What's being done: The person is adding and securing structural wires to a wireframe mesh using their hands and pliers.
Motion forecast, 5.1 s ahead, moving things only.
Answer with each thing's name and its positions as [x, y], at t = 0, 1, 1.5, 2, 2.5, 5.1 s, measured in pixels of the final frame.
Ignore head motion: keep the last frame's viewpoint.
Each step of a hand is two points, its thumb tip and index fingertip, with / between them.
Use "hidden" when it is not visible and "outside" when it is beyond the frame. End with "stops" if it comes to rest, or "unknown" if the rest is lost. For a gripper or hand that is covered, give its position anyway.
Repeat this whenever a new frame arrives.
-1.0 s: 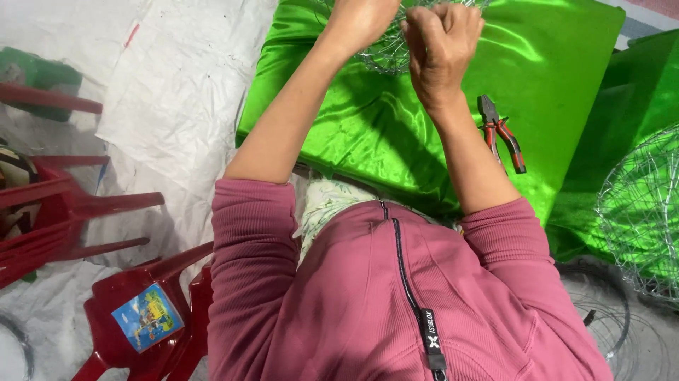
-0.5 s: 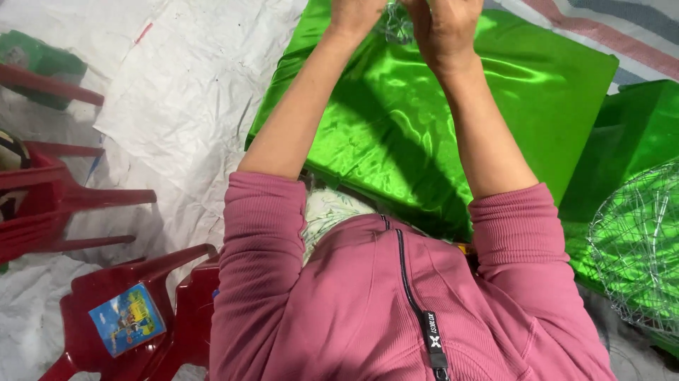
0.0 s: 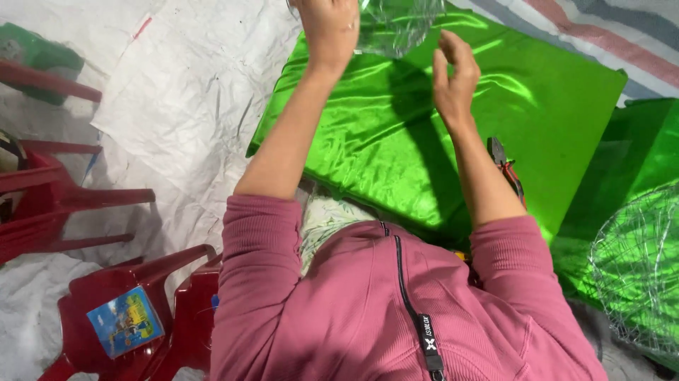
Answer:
silver wire mesh basket: [387, 19] [437, 77] [437, 81] [432, 84] [424, 89] [451, 104]
left hand: outside/[336, 12] [430, 55]/[418, 60] [422, 56]/[415, 63] [436, 49]/[432, 25] [413, 57]/[410, 42] [447, 63]/[436, 56]
right hand: [442, 47]/[446, 27] [431, 99]/[446, 86] [454, 117]/[457, 108] [449, 129]/[452, 122] [458, 138]/[451, 134] unknown

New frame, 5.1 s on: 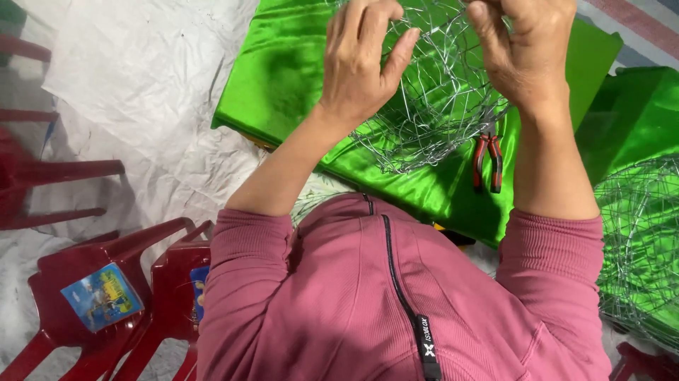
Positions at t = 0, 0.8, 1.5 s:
silver wire mesh basket: [422, 79] [407, 67] [402, 68]
left hand: [417, 31]/[406, 21] [443, 60]/[414, 68] [441, 53]/[420, 66]

